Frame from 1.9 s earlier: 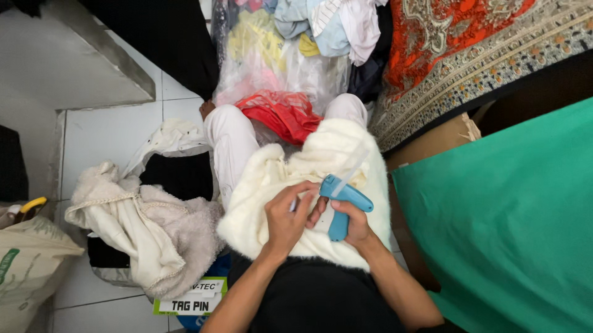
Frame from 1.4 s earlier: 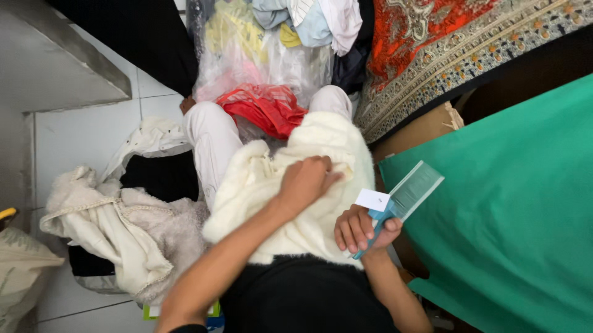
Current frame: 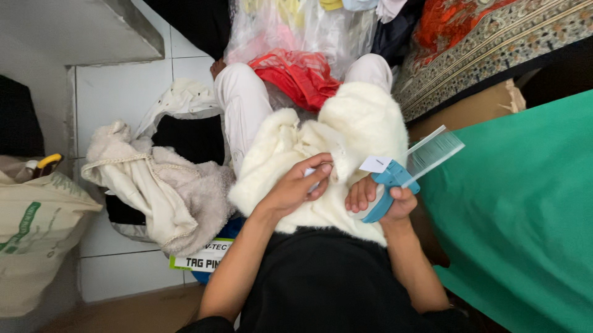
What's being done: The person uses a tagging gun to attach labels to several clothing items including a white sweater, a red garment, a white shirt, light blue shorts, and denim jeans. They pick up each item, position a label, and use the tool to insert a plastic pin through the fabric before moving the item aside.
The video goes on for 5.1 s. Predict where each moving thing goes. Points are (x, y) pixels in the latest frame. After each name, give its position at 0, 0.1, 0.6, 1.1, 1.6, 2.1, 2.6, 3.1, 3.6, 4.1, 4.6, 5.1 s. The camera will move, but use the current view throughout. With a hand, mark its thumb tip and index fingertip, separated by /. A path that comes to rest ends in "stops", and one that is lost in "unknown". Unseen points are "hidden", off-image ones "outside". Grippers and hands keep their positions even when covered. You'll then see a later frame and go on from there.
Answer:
blue tagging gun: (390, 183) (390, 183) (388, 183) (385, 184) (376, 185) (371, 186) (370, 187) (370, 188) (369, 188) stops
stack of white labels: (310, 172) (313, 173) (309, 161) (300, 159) (306, 170) (310, 174) (311, 176) (312, 175) (312, 171) stops
single white label: (375, 164) (375, 163) (373, 163) (370, 164) (357, 168) (352, 171) (349, 176) (349, 178) hidden hidden hidden hidden
left hand: (328, 169)/(338, 161) (332, 173)/(338, 154) (318, 160)/(317, 151) (322, 152)/(322, 142) (341, 173)/(337, 159) (345, 180)/(342, 159) (343, 176)/(344, 161) (344, 177)/(347, 164) (341, 174)/(344, 162) stops
right hand: (396, 196)/(372, 201) (396, 195)/(372, 201) (393, 195)/(368, 200) (389, 195)/(365, 200) (376, 200)/(354, 206) (368, 200)/(350, 206) (368, 202)/(348, 208) (370, 204)/(349, 210) (369, 205)/(347, 210) (365, 202)/(347, 210) (363, 199)/(345, 207) (359, 197)/(344, 207)

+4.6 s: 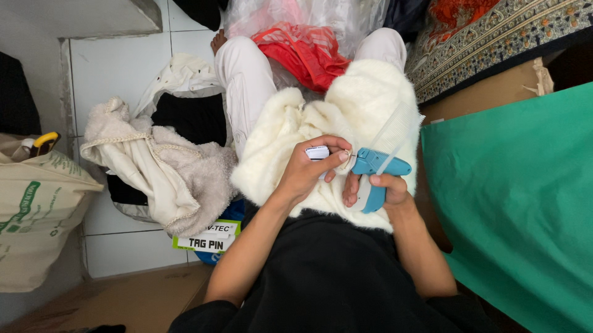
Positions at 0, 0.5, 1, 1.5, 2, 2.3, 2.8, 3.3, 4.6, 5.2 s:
blue tagging gun: (376, 170) (374, 169) (371, 167) (371, 168) (371, 168) (371, 170) (367, 168) (429, 160) (135, 94) (162, 153)
fluffy white sweater: (330, 137) (330, 137) (330, 137) (330, 137) (330, 137) (329, 137) (330, 137) (335, 146) (103, 175) (204, 181)
stack of white labels: (318, 153) (318, 152) (315, 151) (316, 152) (315, 152) (316, 153) (312, 151) (295, 145) outside hidden
left hand: (349, 156)/(348, 144) (350, 157)/(349, 144) (347, 157)/(344, 144) (348, 159)/(345, 147) (347, 157)/(343, 148) (347, 159)/(343, 152) (342, 154)/(338, 147) (319, 139)/(317, 137) outside (178, 192)/(155, 193)
right hand: (371, 184)/(352, 191) (367, 181)/(350, 191) (363, 175)/(352, 189) (361, 177)/(354, 190) (360, 174)/(357, 188) (358, 177)/(360, 190) (356, 171)/(346, 188) (423, 154)/(406, 167) (88, 134)/(96, 117) (157, 175)/(158, 168)

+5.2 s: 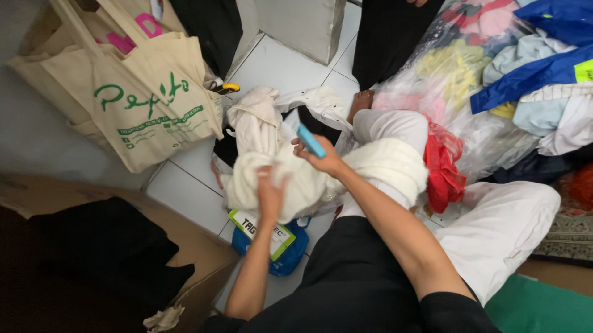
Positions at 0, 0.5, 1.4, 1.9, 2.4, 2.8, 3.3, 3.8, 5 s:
blue tagging gun: (310, 142) (425, 107) (409, 165) (584, 69) (527, 129) (485, 173) (446, 279) (512, 279) hidden
fluffy white sweater: (301, 180) (303, 159) (270, 155) stops
red garment with white print: (444, 166) (444, 166) (419, 149) (488, 108) outside (451, 224) (441, 215) (410, 221) (424, 238)
left hand: (291, 174)/(275, 164) (280, 140)/(280, 138) (310, 150)/(310, 146) (419, 126)/(419, 108) (483, 194)/(476, 190) unknown
right hand: (295, 153)/(299, 149) (399, 102)/(401, 105) (407, 172)/(420, 163) (555, 54)/(556, 67) outside (446, 207)/(399, 184) (422, 272)/(419, 256) (499, 273)/(511, 277) unknown

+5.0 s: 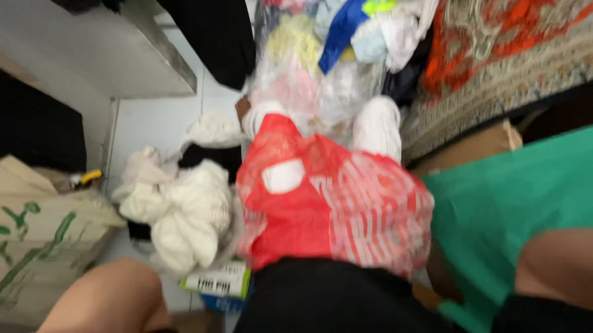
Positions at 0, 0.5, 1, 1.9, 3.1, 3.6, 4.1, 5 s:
blue tagging gun: hidden hidden (420, 153) (404, 181) (400, 145) (421, 182) (414, 143) (391, 172)
red garment with white print: (329, 203) (329, 203) (327, 195) (330, 205) (326, 198) (330, 203) (316, 195) (316, 183)

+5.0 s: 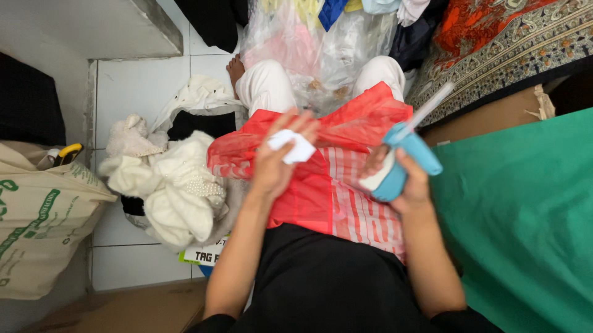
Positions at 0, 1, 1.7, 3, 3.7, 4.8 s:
blue tagging gun: (404, 159) (362, 172) (367, 171) (382, 177) (383, 188) (378, 189)
red garment with white print: (320, 171) (320, 171) (320, 171) (317, 179) (328, 180) (324, 187)
stack of white labels: (280, 141) (313, 164) (319, 173) hidden (314, 149) (314, 163)
single white label: (300, 149) (325, 148) (331, 150) (357, 156) (360, 165) (355, 170)
left hand: (299, 145)/(294, 110) (316, 147)/(315, 146) (326, 156)/(329, 150) (311, 155)/(307, 147) (343, 148)/(345, 147) (352, 167)/(350, 155)
right hand: (399, 150)/(377, 158) (348, 170)/(339, 187) (355, 164)/(343, 173) (373, 187)/(351, 190) (381, 194)/(354, 204) (379, 195)/(353, 209)

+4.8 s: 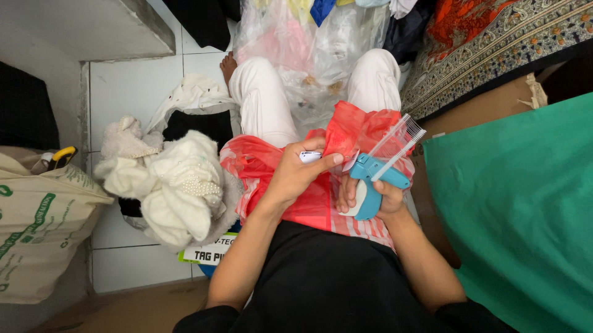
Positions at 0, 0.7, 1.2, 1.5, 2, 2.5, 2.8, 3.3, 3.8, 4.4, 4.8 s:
blue tagging gun: (374, 180) (377, 184) (372, 183) (369, 185) (372, 186) (379, 195) (376, 196) (371, 190) stops
stack of white labels: (309, 156) (320, 165) (312, 165) (315, 168) (315, 170) (324, 180) (324, 179) (316, 174) (282, 160) (313, 186) (313, 189)
single white label: (351, 162) (355, 170) (349, 172) (350, 177) (353, 186) (355, 195) (355, 194) (348, 184) (343, 176) (345, 181) (348, 184)
left hand: (348, 159)/(345, 147) (349, 164)/(348, 162) (345, 165)/(339, 166) (346, 170)/(340, 168) (349, 171)/(340, 170) (359, 189)/(348, 184) (362, 193)/(350, 188) (343, 173)/(341, 173) (308, 154)/(310, 148) (343, 180)/(344, 166) (350, 181)/(349, 170)
right hand: (376, 186)/(351, 201) (380, 193)/(355, 208) (369, 190)/(349, 207) (366, 193)/(347, 208) (364, 197)/(357, 211) (370, 195)/(358, 207) (372, 194)/(357, 205) (374, 196)/(353, 205) (369, 211)/(352, 202) (378, 196)/(356, 207) (375, 196)/(350, 207)

